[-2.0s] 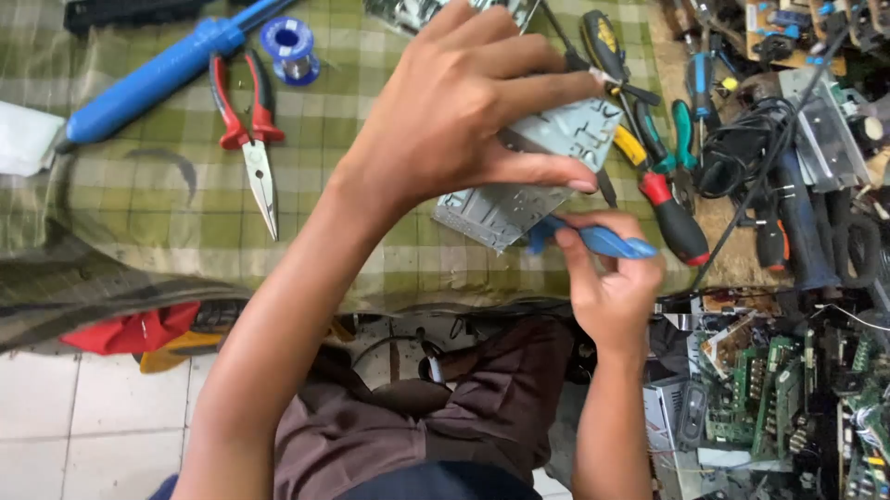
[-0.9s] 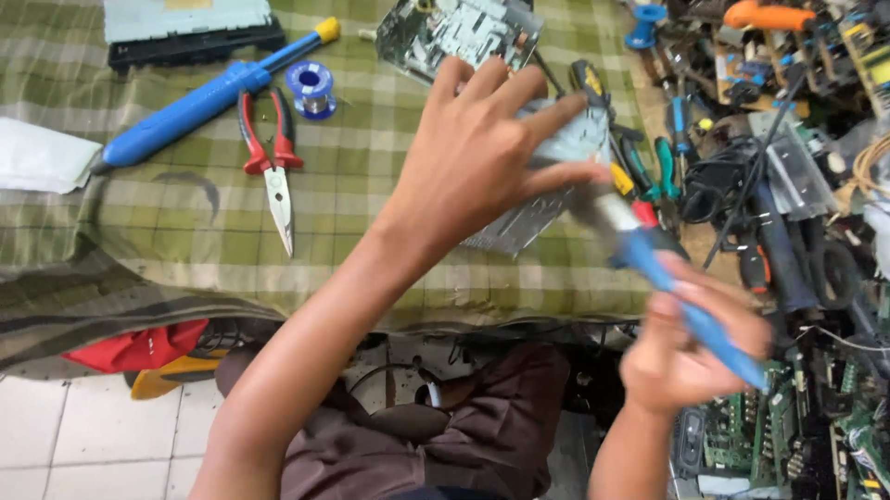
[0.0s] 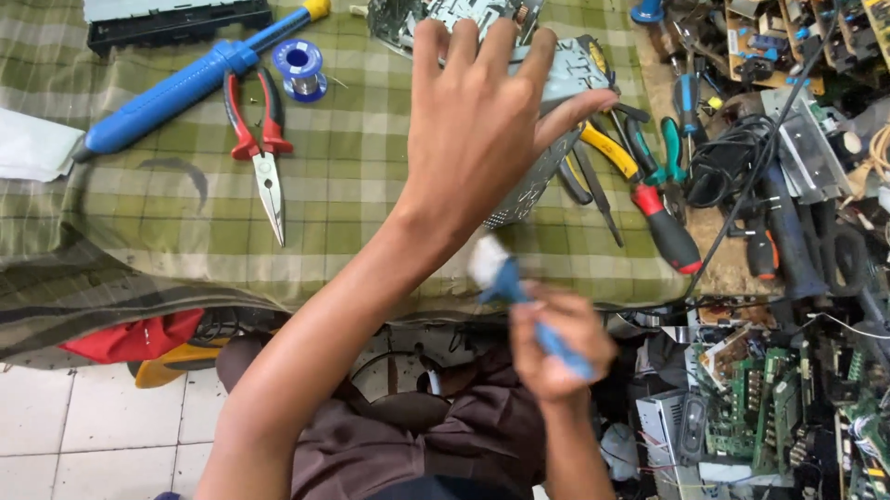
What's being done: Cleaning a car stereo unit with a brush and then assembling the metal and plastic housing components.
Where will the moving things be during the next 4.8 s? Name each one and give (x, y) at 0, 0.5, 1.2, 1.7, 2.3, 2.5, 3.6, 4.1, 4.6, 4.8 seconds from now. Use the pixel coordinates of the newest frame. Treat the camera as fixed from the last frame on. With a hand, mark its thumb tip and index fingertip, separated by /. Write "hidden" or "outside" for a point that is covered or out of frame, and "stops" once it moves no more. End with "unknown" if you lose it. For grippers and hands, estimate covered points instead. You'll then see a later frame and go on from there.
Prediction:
blue-handled paintbrush: (520, 299) (611, 292) (506, 223) (507, 235) (538, 232) (541, 228) (526, 207) (523, 286) (521, 246) (540, 229)
perforated metal mounting sleeve: (545, 132) (504, 120) (474, 109) (457, 116) (429, 125) (391, 130) (382, 129) (384, 133) (474, 129) (476, 122)
left hand: (613, 99)/(534, 33) (565, 131)/(563, 30) (463, 73)/(471, 27) (442, 97)/(453, 41) (374, 59)/(463, 35) (347, 52)/(447, 41) (347, 53)/(447, 39) (348, 67)/(441, 48) (420, 128)/(439, 37) (421, 121)/(439, 31)
right hand: (521, 307)/(526, 307) (630, 309)/(652, 315) (495, 235)/(505, 228) (498, 239)/(508, 230) (556, 239)/(568, 237) (572, 237)/(588, 228) (536, 207)/(549, 209) (545, 301)/(559, 291) (511, 253)/(514, 247) (524, 234)/(527, 223)

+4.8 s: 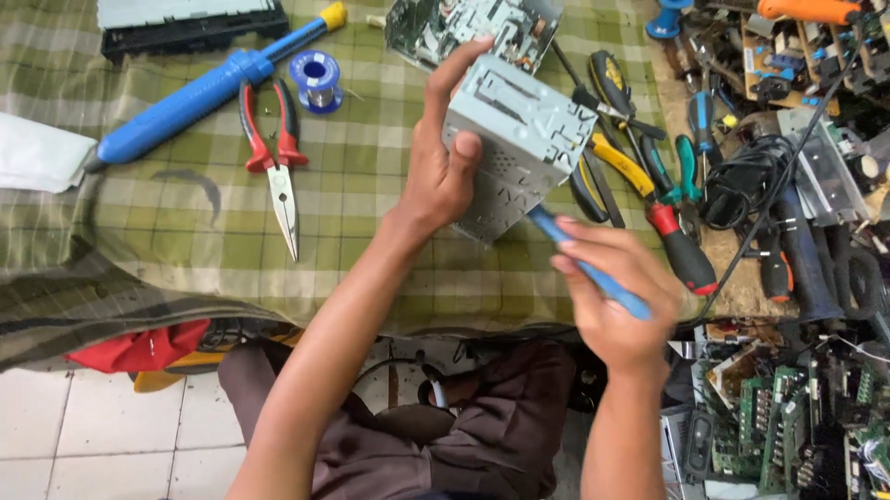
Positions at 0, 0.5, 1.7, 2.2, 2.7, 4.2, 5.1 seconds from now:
blue-handled paintbrush: (573, 250) (639, 265) (500, 335) (583, 324) (525, 267) (531, 277) (573, 240)
perforated metal mounting sleeve: (515, 143) (511, 134) (499, 140) (482, 125) (474, 143) (480, 137) (467, 132)
left hand: (462, 143)/(479, 51) (457, 131)/(476, 36) (501, 138)/(455, 103) (430, 91)/(442, 18) (395, 102)/(466, 84) (404, 88)/(480, 79) (396, 94)/(473, 109)
right hand: (556, 254)/(561, 244) (640, 281)/(654, 271) (508, 350)/(512, 340) (592, 340)/(611, 339) (509, 269)/(515, 258) (526, 281)/(536, 268) (588, 251)/(613, 238)

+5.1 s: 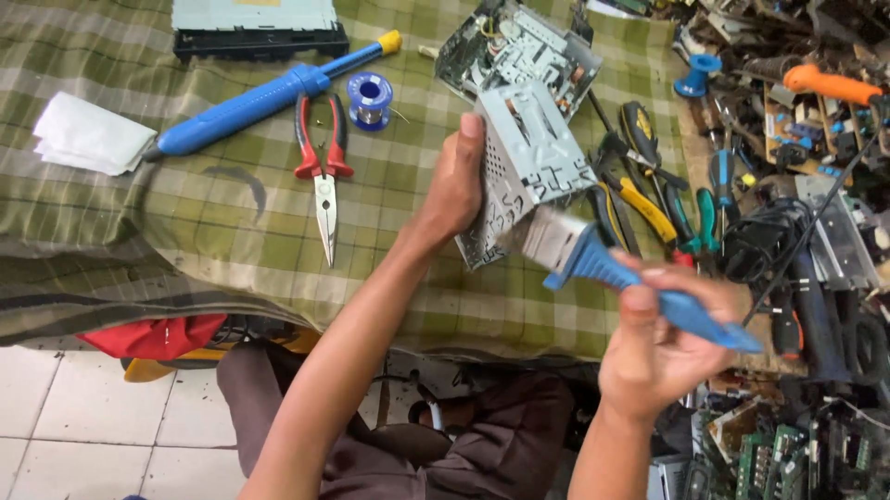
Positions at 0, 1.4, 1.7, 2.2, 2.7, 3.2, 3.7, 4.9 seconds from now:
blue-handled paintbrush: (623, 278) (615, 287) (568, 289) (622, 319) (599, 299) (599, 308) (554, 281) (524, 279)
perforated metal mounting sleeve: (526, 167) (530, 170) (537, 169) (530, 170) (510, 176) (516, 142) (492, 169) (508, 174)
left hand: (470, 125)/(529, 146) (480, 126)/(531, 159) (496, 124)/(532, 166) (478, 115)/(530, 156) (442, 153)/(433, 87) (510, 191)/(482, 77) (432, 164)/(473, 134) (458, 154)/(480, 151)
right hand: (638, 289)/(661, 280) (631, 301)/(658, 290) (565, 289)/(569, 282) (641, 328)/(655, 325) (635, 322)/(640, 314) (634, 324)/(637, 324) (558, 291)/(570, 283) (508, 273)/(514, 272)

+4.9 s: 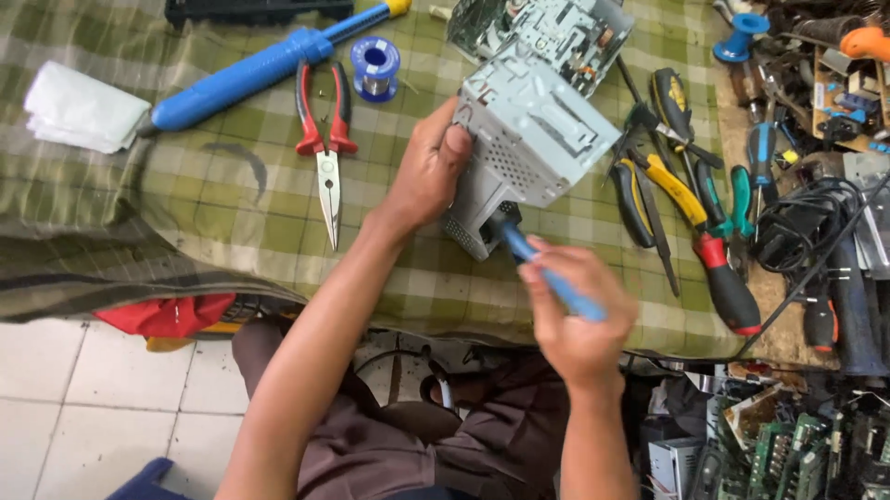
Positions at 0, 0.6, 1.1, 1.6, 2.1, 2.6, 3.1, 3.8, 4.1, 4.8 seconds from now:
blue-handled paintbrush: (540, 264) (601, 267) (698, 275) (604, 259) (699, 240) (692, 201) (699, 190) stops
perforated metal mounting sleeve: (526, 150) (529, 144) (517, 145) (533, 134) (536, 126) (465, 106) (445, 89) (486, 152) (486, 152) (477, 145)
open car stereo unit: (545, 33) (545, 33) (545, 33) (545, 33) (545, 33) (545, 33) (545, 33) (555, 27) (561, 32) (564, 33)
left hand: (470, 127)/(495, 124) (476, 125)/(507, 105) (458, 132)/(495, 113) (483, 151)/(478, 96) (470, 144)/(476, 94) (411, 89)/(410, 55) (433, 69)/(379, 54) outside outside outside
right hand: (523, 262)/(529, 261) (580, 286)/(589, 285) (731, 331)/(760, 335) (617, 297)/(649, 302) (692, 251)/(705, 249) (673, 226)/(671, 178) (593, 126)/(604, 74) (581, 109)/(597, 89) (622, 93)/(617, 67) (424, 186)/(508, 124)

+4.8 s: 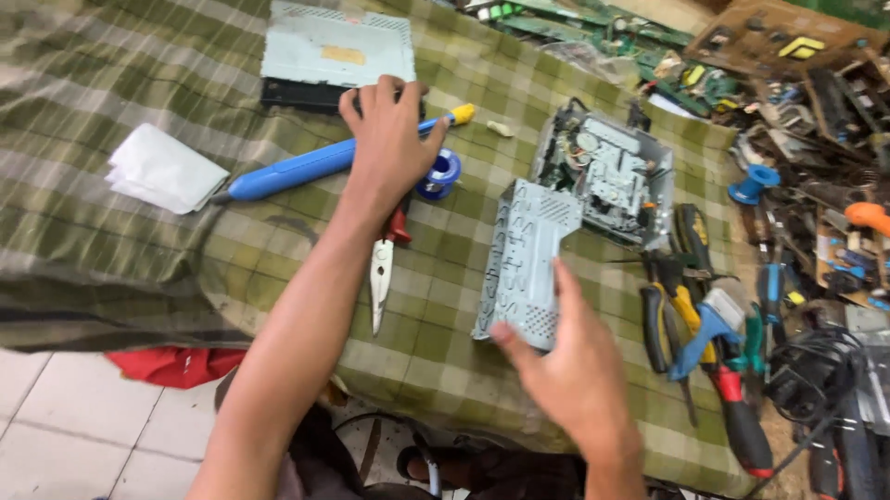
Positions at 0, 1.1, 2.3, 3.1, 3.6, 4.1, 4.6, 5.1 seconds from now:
perforated metal mounting sleeve: (526, 264) (530, 100) (523, 96) (500, 91) (495, 90) (519, 99) (489, 102) (466, 110)
open car stereo unit: (608, 178) (608, 178) (572, 189) (548, 212) (537, 212) (538, 216) (529, 215) (519, 206)
left hand: (445, 122)/(421, 89) (454, 130)/(437, 98) (510, 131)/(468, 108) (495, 117)/(471, 95) (494, 124)/(473, 90) (502, 149)/(533, 102) (486, 153)/(495, 94) (480, 148)/(484, 93)
right hand: (494, 322)/(564, 258) (491, 163)/(530, 91) (655, 205)/(640, 240) (662, 234)/(649, 233) (625, 275)/(624, 257) (600, 229)/(650, 259) (588, 212)/(631, 253) (616, 193)/(613, 205)

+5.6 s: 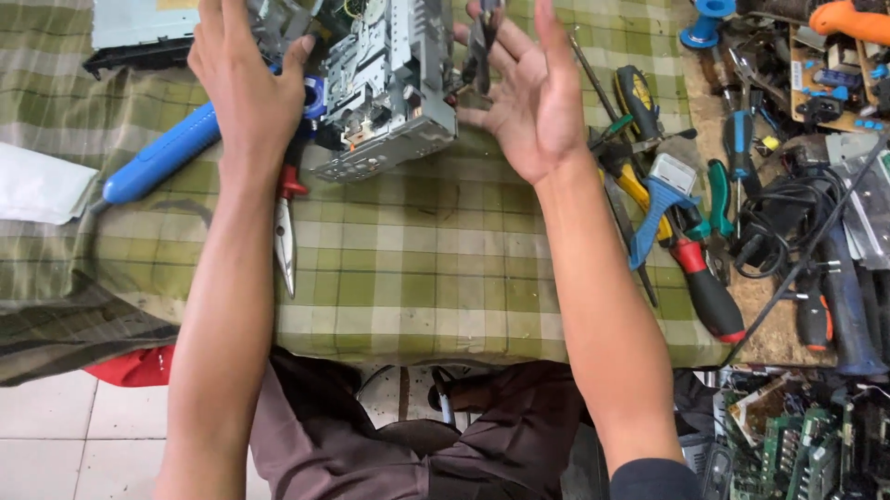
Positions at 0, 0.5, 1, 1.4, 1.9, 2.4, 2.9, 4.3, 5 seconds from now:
perforated metal mounting sleeve: (289, 22) outside outside (364, 14) stops
open car stereo unit: (387, 86) (397, 53) (458, 40) (473, 37) (486, 45) (497, 43) (499, 40) (490, 233) (485, 251)
black plastic faceplate: (150, 56) (150, 56) (150, 56) (167, 54) outside (82, 14) (12, 32) stops
flat metal cover plate: (146, 19) (146, 19) (146, 19) (146, 19) (146, 19) (146, 19) outside hidden outside
left hand: (308, 36)/outside (259, 5)/outside (341, 56)/outside (214, 41)/(198, 37) outside (167, 6)/(139, 16) (266, 32)/outside unknown
right hand: (545, 19)/(470, 5) (450, 66)/(437, 29) (521, 55)/(519, 36) (541, 60)/(553, 62) (553, 63)/(546, 40) (565, 64)/(570, 58) (561, 63)/(589, 71) (563, 295)/(586, 321) (551, 349)/(624, 299)

